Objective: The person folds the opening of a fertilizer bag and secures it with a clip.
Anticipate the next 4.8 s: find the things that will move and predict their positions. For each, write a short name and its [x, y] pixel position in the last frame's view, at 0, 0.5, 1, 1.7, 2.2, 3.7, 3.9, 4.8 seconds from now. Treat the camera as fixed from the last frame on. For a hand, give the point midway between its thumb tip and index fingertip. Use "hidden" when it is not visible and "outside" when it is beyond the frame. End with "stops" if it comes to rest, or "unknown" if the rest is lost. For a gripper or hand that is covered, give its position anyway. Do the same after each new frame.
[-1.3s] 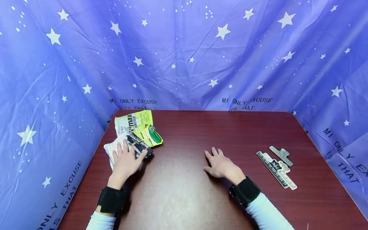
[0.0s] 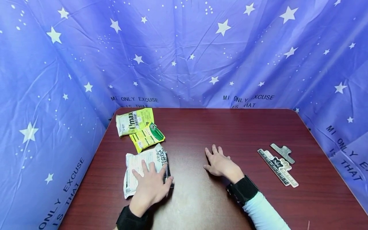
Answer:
black and white Bud Power fertilizer bag: [147, 171] [160, 169] [177, 166] [186, 157] [184, 157] [188, 144] [187, 144] [189, 148]
left hand: [174, 171] [191, 174] [209, 178] [211, 180] [197, 183] [176, 144] [174, 142] [176, 138]
right hand: [210, 158] [202, 159] [204, 164] [210, 166] [212, 159] [215, 149] [214, 149] [212, 142]

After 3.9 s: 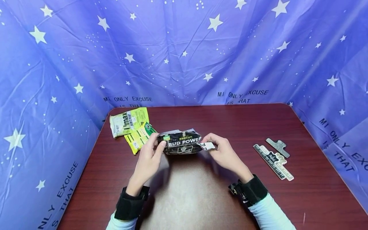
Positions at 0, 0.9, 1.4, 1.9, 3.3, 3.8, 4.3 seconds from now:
black and white Bud Power fertilizer bag: [182, 144] [184, 148] [186, 148] [188, 151] [189, 153] [186, 153] [185, 154]
left hand: [169, 142] [171, 138] [188, 148] [190, 146] [191, 145] [184, 145] [183, 147]
right hand: [210, 147] [208, 140] [208, 138] [209, 140] [203, 146] [203, 147] [197, 147]

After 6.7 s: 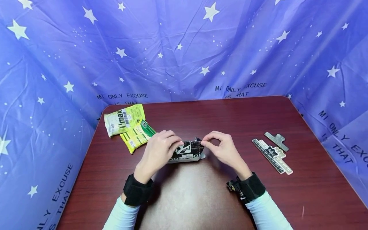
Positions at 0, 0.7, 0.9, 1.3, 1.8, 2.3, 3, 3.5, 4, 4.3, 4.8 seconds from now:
black piano-key clip: [269, 155] [269, 155] [269, 155] [269, 155] [269, 155] [266, 155] [237, 148] [224, 137] [214, 138] [211, 139] [207, 139]
left hand: [186, 142] [176, 144] [177, 143] [189, 142] stops
right hand: [207, 143] [207, 143] [207, 142] [208, 142] [230, 131] [274, 149] [243, 144] [229, 138] [221, 140] [218, 141] [213, 141]

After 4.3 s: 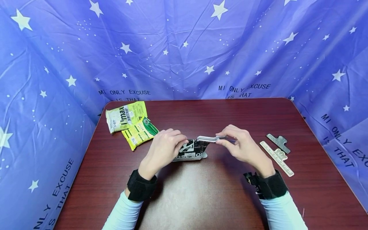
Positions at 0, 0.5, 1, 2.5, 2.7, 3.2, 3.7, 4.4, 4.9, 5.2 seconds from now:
black piano-key clip: [216, 139] [212, 139] [206, 140] [199, 140] [199, 140] [199, 140] [196, 141] [190, 142] stops
left hand: [192, 142] [192, 142] [192, 142] [186, 141] [186, 141] [181, 141] [181, 141] [173, 141] stops
right hand: [222, 141] [217, 141] [211, 141] [207, 141] [206, 141] [206, 142] [203, 142] [196, 143] [199, 141] [204, 143]

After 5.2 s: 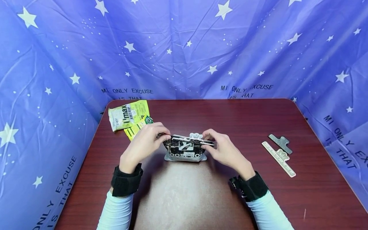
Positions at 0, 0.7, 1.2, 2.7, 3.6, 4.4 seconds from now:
black and white Bud Power fertilizer bag: [186, 149] [187, 144] [192, 143] [195, 138] [204, 130] [215, 122]
black piano-key clip: [193, 139] [194, 132] [202, 130] [208, 131] [218, 125] [229, 118]
left hand: [175, 137] [170, 135] [182, 156] [180, 149] [180, 155] [180, 155]
right hand: [206, 143] [209, 137] [214, 139] [196, 153] [209, 146] [218, 134]

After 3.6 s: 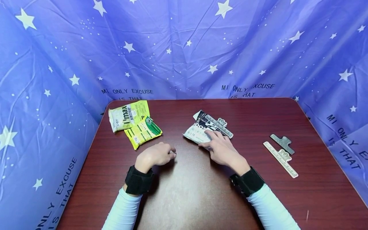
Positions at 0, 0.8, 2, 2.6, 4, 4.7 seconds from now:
black and white Bud Power fertilizer bag: [205, 130] [216, 122] [229, 115] [231, 118] stops
black piano-key clip: [219, 125] [229, 119] [243, 113] stops
yellow packet with green top: [143, 132] [143, 132] [143, 132] [145, 133] [151, 134] [187, 139]
left hand: [180, 156] [181, 156] [178, 141] [174, 134] [167, 141] [180, 150]
right hand: [210, 147] [218, 134] [230, 127] [219, 135] [203, 144] [198, 134]

